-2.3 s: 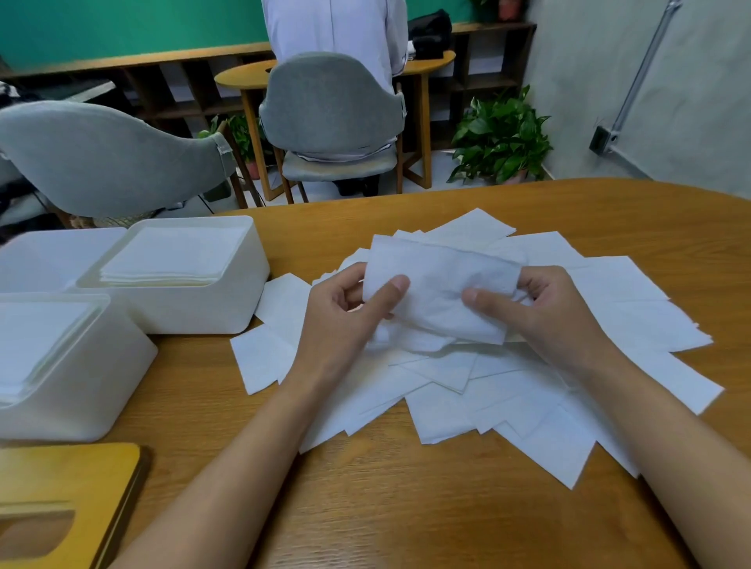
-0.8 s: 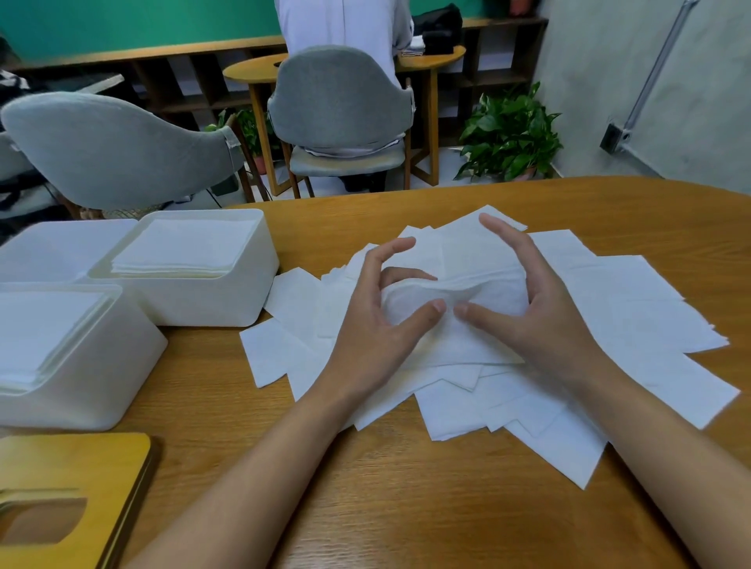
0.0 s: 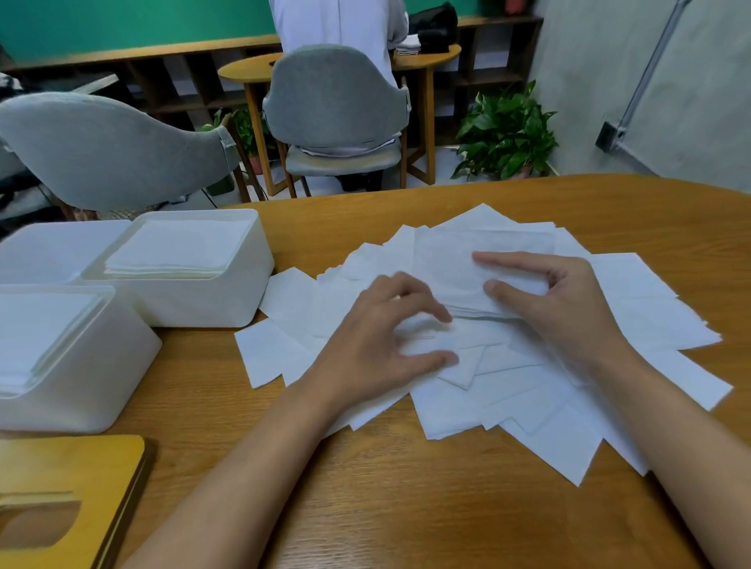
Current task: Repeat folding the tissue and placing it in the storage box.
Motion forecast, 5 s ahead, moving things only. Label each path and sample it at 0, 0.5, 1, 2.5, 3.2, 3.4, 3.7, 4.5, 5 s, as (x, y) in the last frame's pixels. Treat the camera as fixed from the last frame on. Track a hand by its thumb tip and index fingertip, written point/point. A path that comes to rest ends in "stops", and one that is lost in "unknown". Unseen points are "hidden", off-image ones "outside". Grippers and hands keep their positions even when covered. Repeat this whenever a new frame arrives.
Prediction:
stack of white tissues: (483, 272) (482, 268) (449, 306) (449, 305) (454, 294) (466, 287) (479, 272) (444, 266) (442, 306)
left hand: (453, 350)/(447, 314) (431, 308)/(436, 305) (418, 281)/(405, 256) (426, 298)/(415, 252) (413, 284)/(388, 234) (407, 283)/(379, 235) (422, 330)/(408, 293) (433, 299)/(433, 287) (418, 290)/(400, 249)
right hand: (489, 283)/(479, 252) (496, 272)/(479, 256) (465, 291)/(461, 273) (473, 291)/(464, 270) (478, 286)/(484, 234) (478, 289)/(465, 265) (497, 275)/(485, 250) (445, 325)/(441, 288) (455, 302)/(449, 260)

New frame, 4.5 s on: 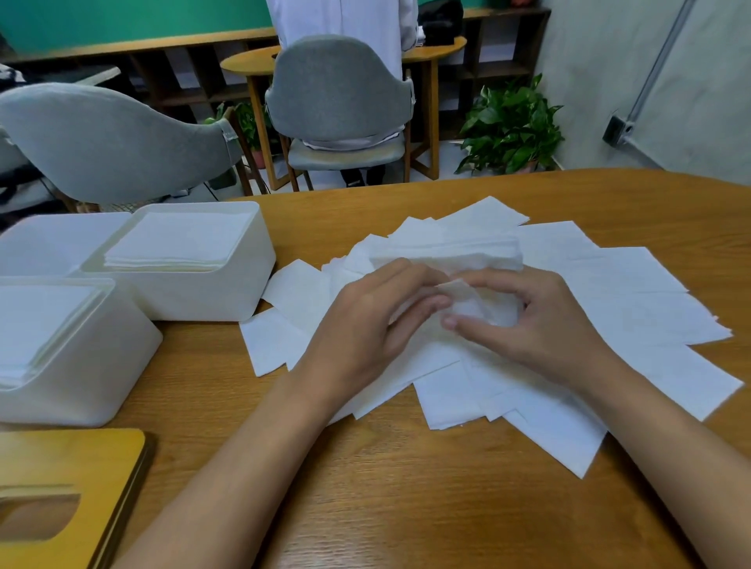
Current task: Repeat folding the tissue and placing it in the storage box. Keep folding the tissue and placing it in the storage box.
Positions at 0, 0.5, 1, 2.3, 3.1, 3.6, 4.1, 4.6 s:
stack of white tissues: (448, 260) (446, 301) (455, 284) (417, 269) (138, 204) (144, 228) (164, 240) (162, 227)
left hand: (437, 294)/(436, 281) (422, 284)/(403, 242) (436, 305)/(399, 228) (397, 285)/(397, 245) (136, 197)/(144, 175) (146, 233)/(160, 213) (161, 255)/(177, 232) (193, 211)/(215, 196)
right hand: (449, 321)/(445, 282) (459, 297)/(453, 254) (475, 279)/(507, 194) (444, 290)/(440, 251) (206, 209)/(220, 179) (198, 243)/(213, 211) (201, 257)/(223, 226) (276, 224)/(277, 207)

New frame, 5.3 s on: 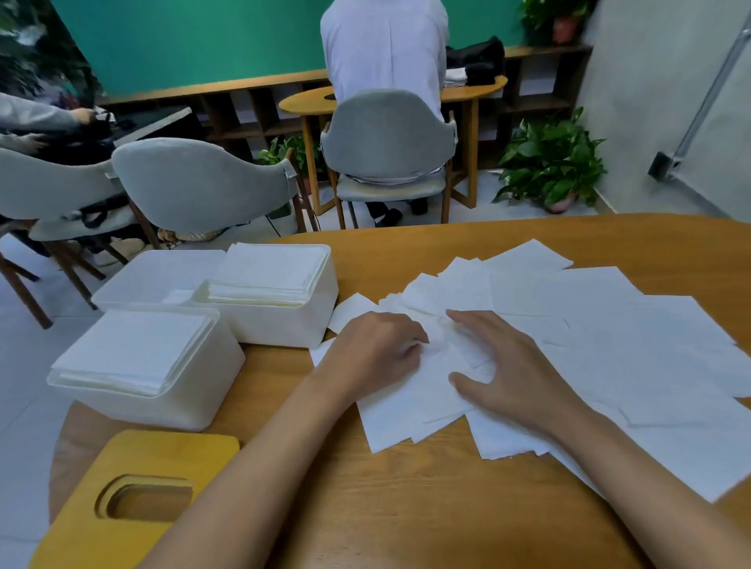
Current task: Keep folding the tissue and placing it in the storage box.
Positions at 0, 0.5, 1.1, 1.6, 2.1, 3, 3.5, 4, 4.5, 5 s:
stack of white tissues: (428, 346) (415, 337) (452, 328) (468, 331) (484, 317) (457, 347) (463, 344) (474, 325) (456, 324) (464, 335)
left hand: (416, 345)/(427, 336) (405, 333)/(409, 326) (412, 318)/(416, 312) (430, 334)/(422, 322) (465, 398)/(464, 388) (422, 322)/(422, 317) (438, 338)/(411, 301) (451, 397)/(449, 391) (434, 352)/(434, 356) (434, 329)/(426, 303)
right hand: (452, 375)/(447, 312) (443, 351)/(447, 339) (468, 341)/(477, 270) (484, 334)/(471, 318) (497, 324)/(485, 306) (469, 337)/(464, 333) (488, 339)/(468, 338) (483, 336)/(471, 313) (486, 349)/(452, 332) (493, 315)/(493, 322)

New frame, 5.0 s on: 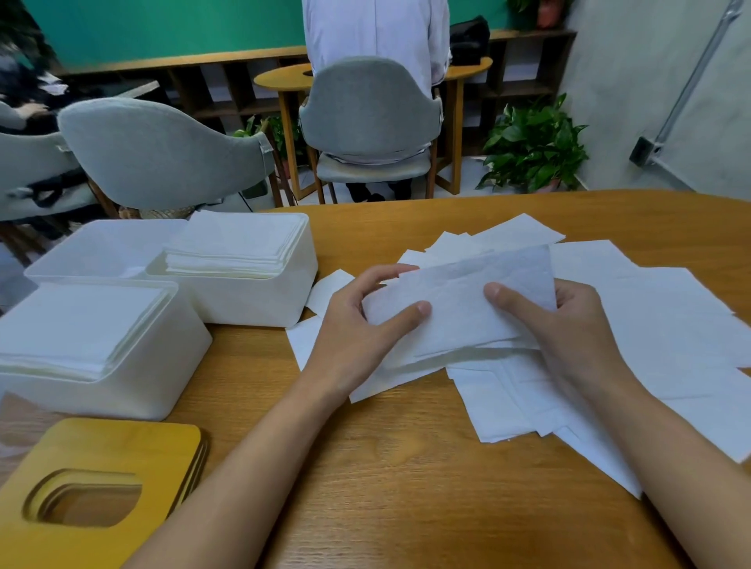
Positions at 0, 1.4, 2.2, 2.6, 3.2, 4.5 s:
stack of white tissues: (460, 307) (452, 303) (450, 320) (454, 325) (431, 289) (242, 248)
left hand: (427, 301)/(418, 271) (400, 284)/(404, 279) (437, 316)/(407, 249) (444, 335)/(436, 285) (392, 285)/(397, 272) (211, 256)/(232, 232)
right hand: (493, 284)/(491, 293) (481, 288)/(492, 233) (467, 316)/(501, 222) (449, 331)/(477, 240) (469, 294)/(458, 280) (244, 262)/(263, 226)

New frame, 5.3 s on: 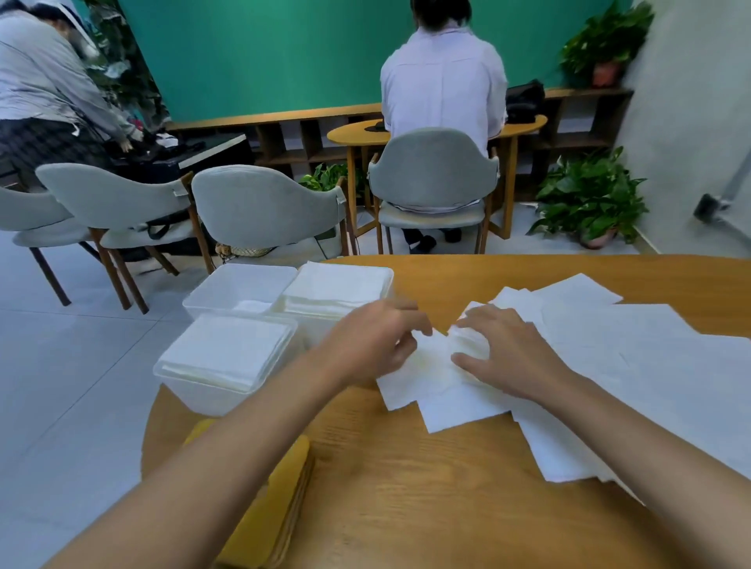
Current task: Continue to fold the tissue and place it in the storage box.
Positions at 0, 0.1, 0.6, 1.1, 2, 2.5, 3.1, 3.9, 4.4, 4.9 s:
stack of white tissues: hidden hidden (521, 391) (522, 383) (505, 366) (539, 382) (580, 354) (554, 376) (552, 384) (555, 384)
left hand: (407, 331)/(427, 328) (440, 359)/(457, 342) (509, 380)/(515, 345) (501, 359)/(506, 355) (492, 337)/(486, 338) (531, 363)/(510, 338) (564, 413)/(571, 405) (509, 372)/(512, 365) (516, 359)/(516, 353) (522, 359)/(505, 339)
right hand: (452, 353)/(455, 324) (473, 375)/(478, 340) (539, 403)/(532, 379) (551, 395)/(551, 351) (558, 373)/(577, 309) (567, 374)/(556, 367) (611, 354)/(586, 343) (567, 382)/(564, 374) (573, 382)/(565, 356) (571, 371)/(567, 353)

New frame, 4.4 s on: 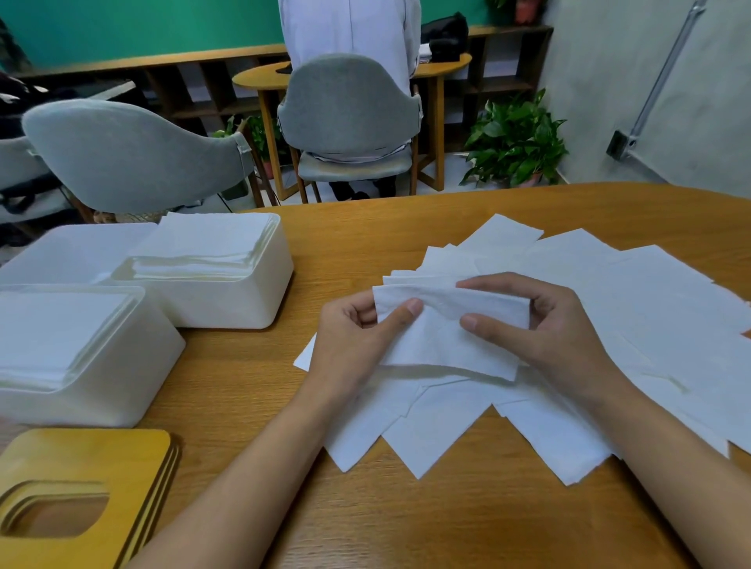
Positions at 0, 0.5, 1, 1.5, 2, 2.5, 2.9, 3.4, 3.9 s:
stack of white tissues: (451, 326) (454, 326) (454, 317) (476, 293) (451, 301) (447, 322) (453, 318) (479, 289) (448, 320)
left hand: (414, 304)/(416, 296) (420, 302)/(402, 283) (417, 305)/(389, 262) (438, 353)/(437, 345) (396, 290)/(406, 289) (410, 296)/(398, 262) (427, 316)/(402, 265) (445, 359)/(452, 350) (408, 303)/(404, 277)
right hand: (472, 321)/(465, 293) (471, 309)/(465, 289) (475, 312)/(462, 307) (500, 296)/(479, 278) (480, 297)/(491, 337) (470, 310)/(475, 254) (477, 318)/(455, 304) (495, 298)/(477, 277) (473, 314)/(466, 299)

